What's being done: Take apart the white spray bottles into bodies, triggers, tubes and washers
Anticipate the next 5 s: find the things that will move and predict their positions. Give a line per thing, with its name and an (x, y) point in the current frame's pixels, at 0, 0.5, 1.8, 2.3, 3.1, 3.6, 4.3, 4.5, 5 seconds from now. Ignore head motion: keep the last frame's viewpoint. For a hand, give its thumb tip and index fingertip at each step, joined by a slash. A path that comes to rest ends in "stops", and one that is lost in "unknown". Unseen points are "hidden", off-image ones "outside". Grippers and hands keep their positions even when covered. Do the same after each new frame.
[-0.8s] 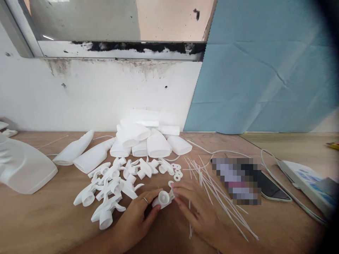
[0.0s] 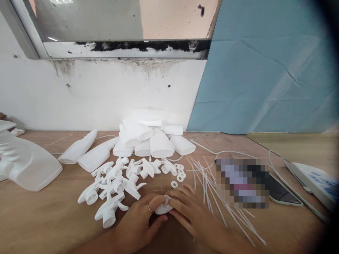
thin white dip tube: hidden hidden hidden hidden (211, 150) (190, 177) (202, 173) (202, 175) (199, 172)
left hand: (165, 217)/(172, 204) (164, 213)/(171, 206) (162, 213)/(168, 211) (162, 215)/(167, 199) (161, 215)/(168, 199) (163, 214)/(170, 196) (165, 216)/(174, 195) (167, 216)/(176, 194) (168, 215)/(177, 193)
right hand: (173, 209)/(165, 205) (173, 211)/(166, 208) (190, 190)/(179, 180) (214, 168)/(207, 167) (228, 160)/(223, 161) (188, 187)/(184, 185) (176, 198)/(172, 201) (173, 199)/(172, 202) (171, 200)/(171, 207)

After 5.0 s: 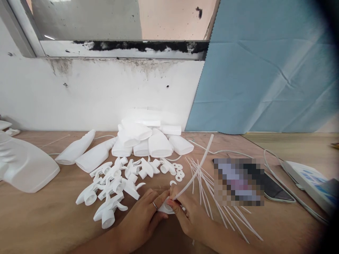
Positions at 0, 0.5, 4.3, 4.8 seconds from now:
white spray trigger head: (166, 207) (166, 209) (203, 160) (202, 158)
white spray bottle body: (75, 149) (75, 149) (153, 209) (182, 214)
right hand: (170, 200)/(171, 207) (170, 201)/(168, 204) (208, 162)/(204, 156) (207, 166)/(198, 158)

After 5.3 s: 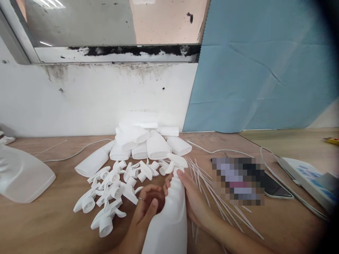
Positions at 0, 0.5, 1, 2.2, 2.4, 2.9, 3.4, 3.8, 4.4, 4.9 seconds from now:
white spray trigger head: (176, 163) (166, 167) (163, 167) (162, 168) (161, 168) (163, 167) (166, 167) stops
left hand: (158, 200)/(162, 190) (158, 202)/(160, 183) (159, 201)/(155, 175) (164, 207)/(153, 173) (165, 207)/(154, 174) (159, 187)/(154, 178) (157, 176)/(156, 171) (155, 175)/(156, 173) (156, 176)/(157, 175) (156, 175)/(158, 176)
right hand: (178, 169)/(173, 174) (167, 172)/(163, 175) unknown

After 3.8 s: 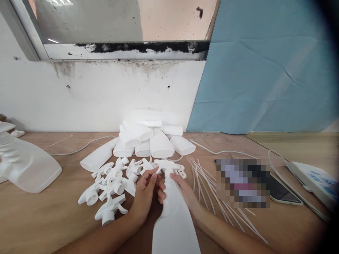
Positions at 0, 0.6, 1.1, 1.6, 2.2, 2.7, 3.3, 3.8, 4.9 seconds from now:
white spray trigger head: (167, 167) (168, 166) (168, 167) (168, 167) (168, 167) (169, 167) (173, 165) (174, 166) (175, 167)
white spray bottle body: (175, 222) (174, 221) (175, 221) (176, 222) (175, 222) (177, 223) (186, 221) (185, 222) (183, 222)
left hand: (158, 172)/(159, 171) (159, 173)/(160, 172) (159, 173)/(161, 173) (160, 173)/(161, 173) (161, 173)/(162, 174) (161, 175)/(163, 172) (163, 177)/(163, 176) stops
right hand: (170, 173)/(163, 185) (172, 170)/(163, 184) (171, 170)/(165, 188) (171, 171)/(165, 186) (170, 170)/(166, 187) (172, 169)/(165, 182) (177, 168)/(171, 175) (178, 171)/(175, 182) (178, 173)/(174, 183)

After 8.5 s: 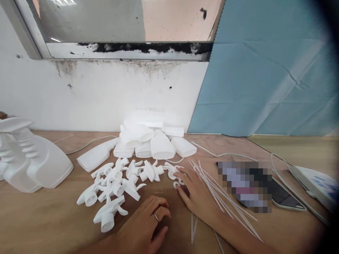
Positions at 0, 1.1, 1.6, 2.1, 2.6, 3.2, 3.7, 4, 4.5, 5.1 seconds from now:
white spray trigger head: (171, 171) (174, 217) (166, 210) (165, 212) stops
small white washer: (176, 185) (176, 185) (174, 189) (166, 208) stops
thin white dip tube: hidden hidden hidden hidden hidden hidden hidden hidden (223, 205) (219, 163)
left hand: (162, 229)/(172, 221) (167, 224)/(172, 203) (157, 215)/(160, 206) (158, 219)/(167, 207) (164, 219)/(172, 215) (162, 218)/(169, 216) (160, 218)/(166, 216) (160, 218)/(167, 215) (161, 218)/(168, 214) (160, 219)/(167, 201)
right hand: (180, 185)/(174, 176) (180, 189)/(171, 184) (180, 193)/(176, 193) (179, 217)/(167, 213) (171, 225)/(162, 211) (171, 221)/(164, 215) (178, 210)/(170, 201) (198, 171)/(194, 167) (203, 172)/(199, 168) (205, 164)/(203, 160)

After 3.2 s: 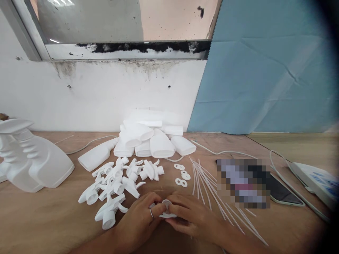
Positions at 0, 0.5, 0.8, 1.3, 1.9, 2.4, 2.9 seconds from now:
thin white dip tube: hidden hidden hidden (223, 202) (217, 160) (208, 171) (206, 169)
left hand: (162, 214)/(169, 212) (160, 215)/(166, 212) (160, 215)/(167, 212) (161, 214)/(167, 211) (160, 216)/(167, 198) (162, 216)/(171, 204) (162, 216)/(171, 204)
right hand: (170, 217)/(164, 211) (177, 206)/(169, 198) (198, 169)/(193, 165) (203, 169)/(199, 165) (203, 162)/(202, 157) (185, 189)/(179, 195) (182, 192)/(177, 201)

